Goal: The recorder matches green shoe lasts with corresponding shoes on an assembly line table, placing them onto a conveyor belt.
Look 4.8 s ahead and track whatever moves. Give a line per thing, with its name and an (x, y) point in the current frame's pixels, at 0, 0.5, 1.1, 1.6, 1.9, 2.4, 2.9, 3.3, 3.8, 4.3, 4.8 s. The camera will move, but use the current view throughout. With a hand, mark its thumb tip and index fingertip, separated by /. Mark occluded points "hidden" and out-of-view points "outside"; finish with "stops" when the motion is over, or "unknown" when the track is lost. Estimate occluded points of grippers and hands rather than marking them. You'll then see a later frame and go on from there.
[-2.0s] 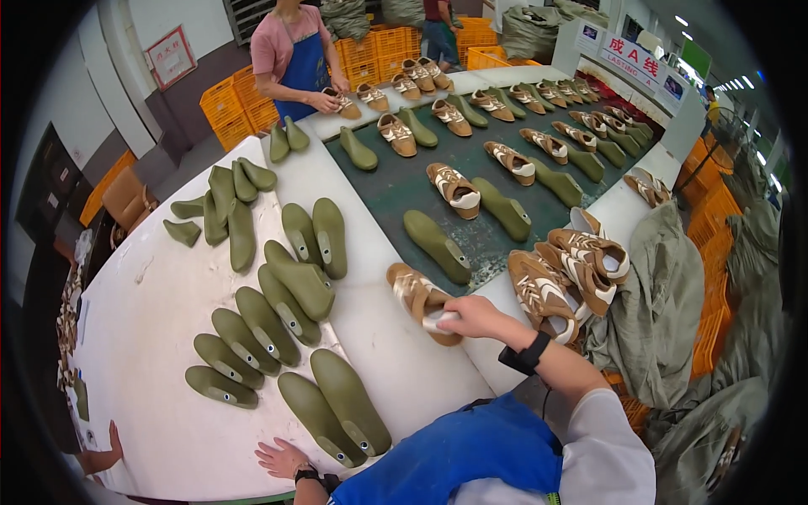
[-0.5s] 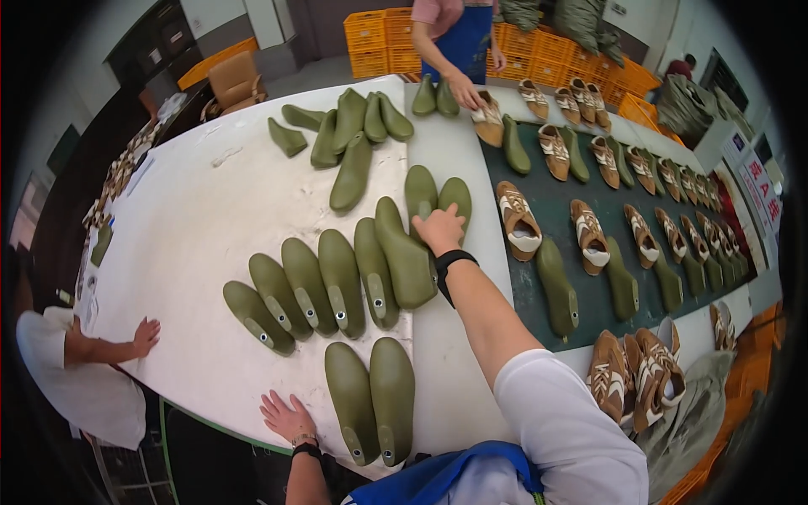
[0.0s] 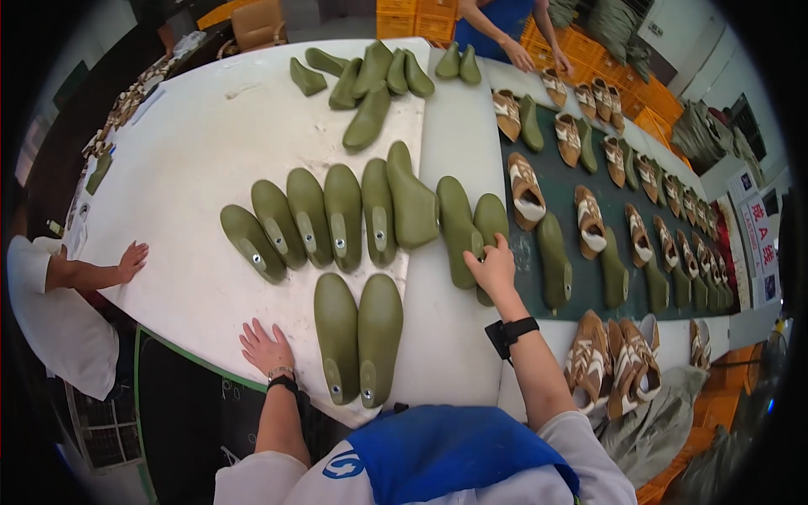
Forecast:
green shoe last: (458, 230) (462, 271) (462, 271) (462, 271) (462, 271) (476, 277) (465, 328) (463, 318) stops
green shoe last: (491, 240) (500, 291) (500, 291) (500, 291) (500, 291) (525, 311) (529, 379) (502, 346) stops
green shoe last: (336, 336) (336, 336) (353, 327) (375, 324) (381, 334) stops
green shoe last: (379, 337) (379, 337) (395, 328) (418, 330) (429, 338) stops
green shoe last: (410, 198) (410, 198) (410, 198) (410, 198) (410, 198) (410, 198) (410, 198) (422, 189) (486, 198) stops
green shoe last: (379, 211) (379, 211) (379, 211) (379, 211) (379, 211) (379, 211) (379, 211) (379, 211) (379, 211) (384, 195) (410, 183)
green shoe last: (343, 216) (343, 216) (343, 216) (343, 216) (343, 216) (343, 216) (343, 216) (343, 216) (343, 216) (346, 210) (372, 193)
right hand: (466, 256)/(484, 252) (343, 373)/(333, 342) (341, 374)/(350, 365) (362, 364)/(367, 355) (442, 300)/(450, 281) (450, 303)/(451, 275) (445, 335)/(442, 308) (421, 219)/(447, 194) (481, 224)/(500, 217) (338, 232)/(360, 213) (380, 206)/(397, 199)

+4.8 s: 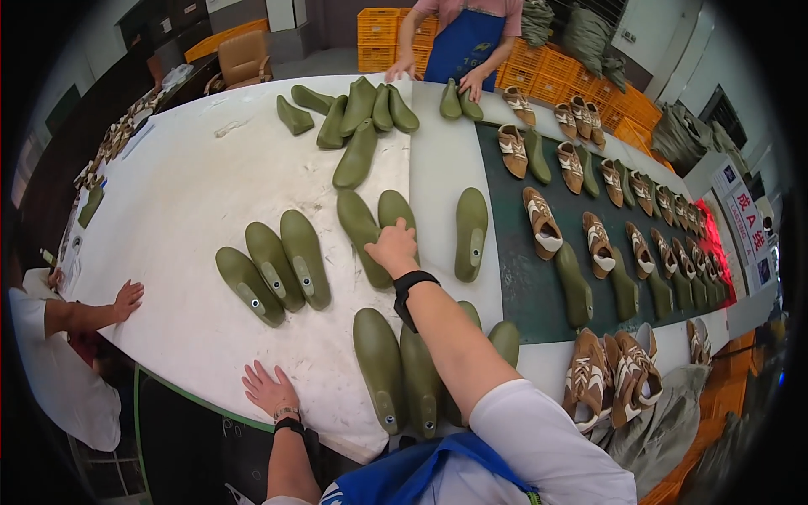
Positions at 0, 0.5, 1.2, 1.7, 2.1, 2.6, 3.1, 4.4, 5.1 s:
brown and white sneaker: (586, 380) (586, 380) (586, 380) (586, 380) (586, 380) (586, 380) (586, 380) (574, 309) (508, 250)
green shoe last: (471, 234) (471, 234) (471, 234) (471, 234) (471, 234) (538, 262) (535, 260) (569, 293) (569, 293)
green shoe last: (398, 223) (455, 224) (464, 243) stops
green shoe last: (361, 235) (424, 230) (435, 228) stops
green shoe last: (306, 259) (306, 259) (306, 259) (309, 259) (387, 235) (422, 229) stops
green shoe last: (274, 266) (274, 266) (274, 266) (277, 262) (355, 224) (391, 217) stops
green shoe last: (249, 285) (249, 285) (238, 277) (245, 271) (323, 231) (359, 250) stops
right hand: (371, 248)/(386, 241) (427, 241)/(445, 238) (249, 311)/(240, 284) (253, 292)/(243, 276) (325, 257)/(322, 241) (488, 225)/(488, 225) (532, 295)/(529, 264) (576, 338)/(577, 334) (498, 278)/(504, 270)

